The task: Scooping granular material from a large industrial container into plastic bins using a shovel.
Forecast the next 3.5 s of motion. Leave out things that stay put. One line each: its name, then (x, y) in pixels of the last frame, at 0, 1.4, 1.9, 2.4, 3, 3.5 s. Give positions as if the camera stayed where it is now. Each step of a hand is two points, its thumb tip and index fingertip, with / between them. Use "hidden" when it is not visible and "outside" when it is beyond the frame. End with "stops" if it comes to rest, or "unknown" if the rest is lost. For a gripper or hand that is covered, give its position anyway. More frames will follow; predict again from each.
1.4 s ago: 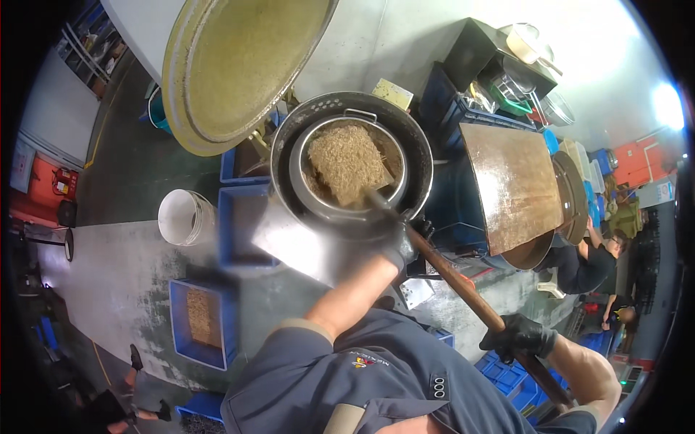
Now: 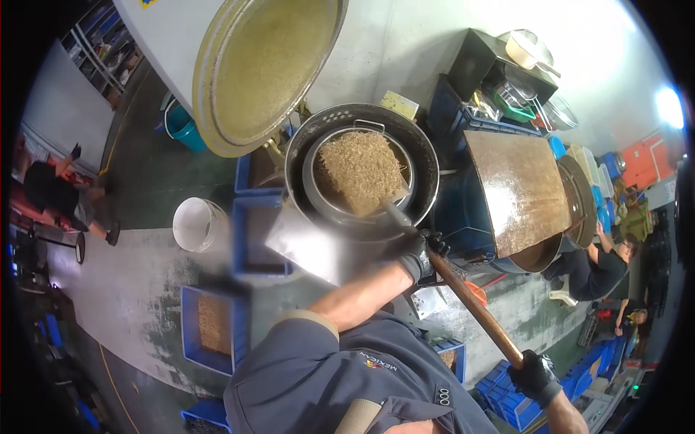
metal shovel with wooden handle: (432, 256) (282, 335) (277, 356) (258, 354) (322, 340) (462, 269)
left hand: (430, 227)/(435, 233) (263, 317)/(268, 318) (250, 345)/(251, 345) (235, 351)/(237, 353) (308, 330)/(310, 318) (462, 255)/(468, 251)
right hand: (511, 371)/(518, 368) (385, 353)/(387, 342) (301, 356)/(304, 349) (278, 350)/(280, 345) (422, 351)/(426, 345) (532, 336)/(536, 336)

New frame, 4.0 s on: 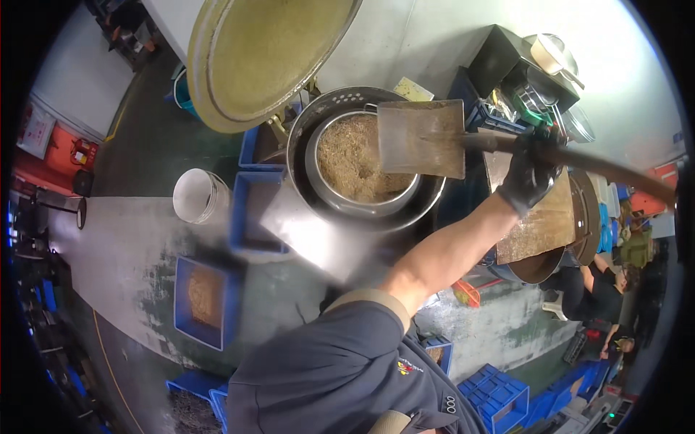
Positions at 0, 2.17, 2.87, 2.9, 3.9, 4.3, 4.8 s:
metal shovel with wooden handle: (510, 145) (435, 249) (429, 264) (430, 262) (450, 265) (450, 283) (331, 300)
left hand: (553, 146)/(557, 149) (439, 221)/(446, 229) (437, 227)/(441, 233) (438, 228)/(443, 234) (459, 236)/(462, 240) (454, 235)/(459, 244) (325, 269)/(331, 270)
right hand: (652, 200)/(654, 196) (444, 375)/(452, 380) (434, 386)/(443, 390) (435, 385)/(444, 389) (459, 403)/(468, 406) (487, 413)/(494, 413) (412, 386)/(421, 380)

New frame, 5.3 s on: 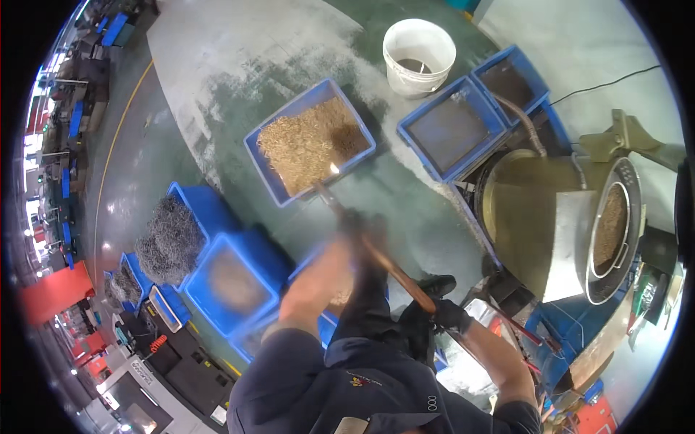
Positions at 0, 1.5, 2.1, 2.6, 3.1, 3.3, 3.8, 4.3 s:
metal shovel with wooden handle: (375, 252) (404, 252) (550, 368) (627, 353) (649, 292) (623, 299) (603, 325) (594, 338)
left hand: (361, 209)/(365, 213) (361, 188)/(364, 192) (561, 367)/(568, 362) (634, 355)/(633, 361) (635, 262)/(640, 266) (615, 270)/(618, 276) (602, 308)/(601, 314) (594, 317)/(591, 323)
right hand: (429, 317)/(431, 317) (454, 301)/(461, 296) (515, 426)/(517, 426) unknown

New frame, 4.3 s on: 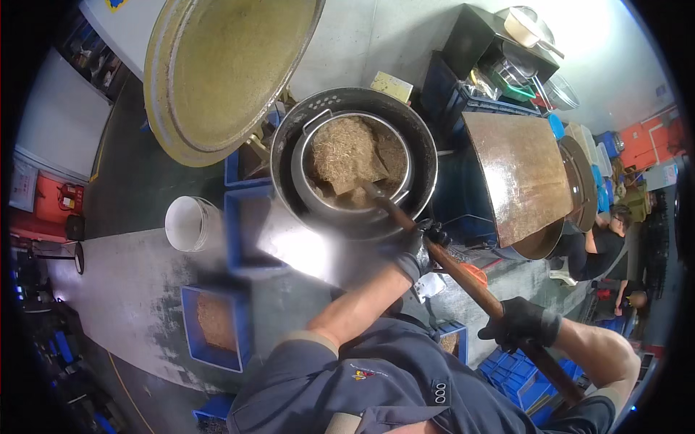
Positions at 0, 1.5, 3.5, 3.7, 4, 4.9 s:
metal shovel with wooden handle: (429, 244) (416, 256) (278, 359) (280, 353) (269, 354) (366, 336)
left hand: (428, 216)/(432, 223) (407, 217)/(415, 223) (251, 353)/(255, 353) (259, 344)/(259, 344) (250, 348)/(251, 348) (348, 327)/(351, 315)
right hand: (484, 333)/(495, 333) (472, 378)/(485, 376) (333, 371)/(338, 366) (309, 353)/(312, 345) (288, 353)/(291, 347) (456, 362)/(461, 358)

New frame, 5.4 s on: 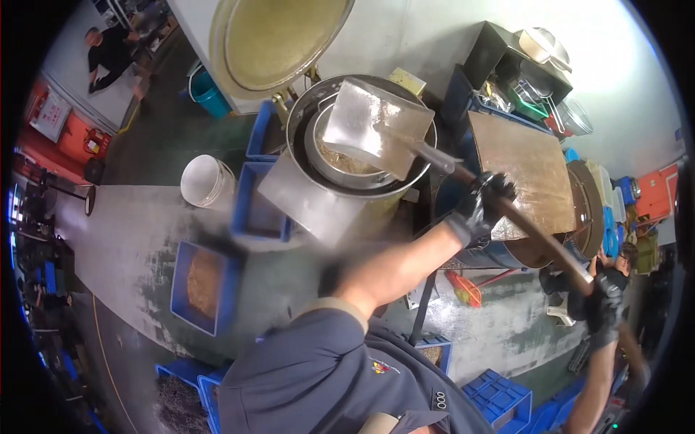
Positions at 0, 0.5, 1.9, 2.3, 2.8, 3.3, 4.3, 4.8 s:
metal shovel with wooden handle: (465, 176) (426, 95) (409, 205) (406, 208) (407, 223) (406, 224) (363, 267) (263, 305)
left hand: (485, 175)/(499, 176) (415, 98)/(420, 94) (429, 205)/(425, 213) (429, 213)/(429, 220) (409, 196)/(415, 201) (407, 198)/(412, 202) (351, 230)/(357, 233) (247, 284)/(250, 285)
right hand: (593, 279)/(597, 267) (520, 48)/(502, 33) (434, 293)/(445, 305) (430, 305)/(441, 311) (436, 333)/(449, 341) (434, 341)/(447, 350) (463, 356)/(475, 356) (319, 338)/(333, 333)

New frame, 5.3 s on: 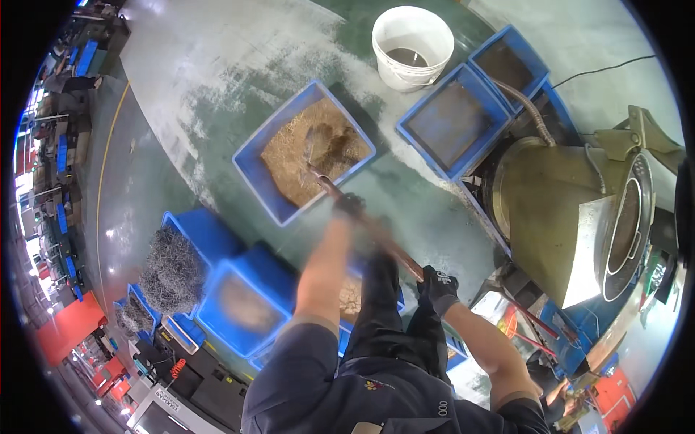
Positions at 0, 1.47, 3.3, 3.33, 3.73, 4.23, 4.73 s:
metal shovel with wooden handle: (375, 230) (643, 313) (603, 307) (602, 309) (604, 312) (594, 317) (594, 325)
left hand: (359, 199)/(360, 200) (652, 326)/(651, 330) (599, 301)/(597, 306) (598, 305)/(596, 310) (603, 296)/(601, 304) (597, 286)/(597, 292) (599, 295)/(599, 297)

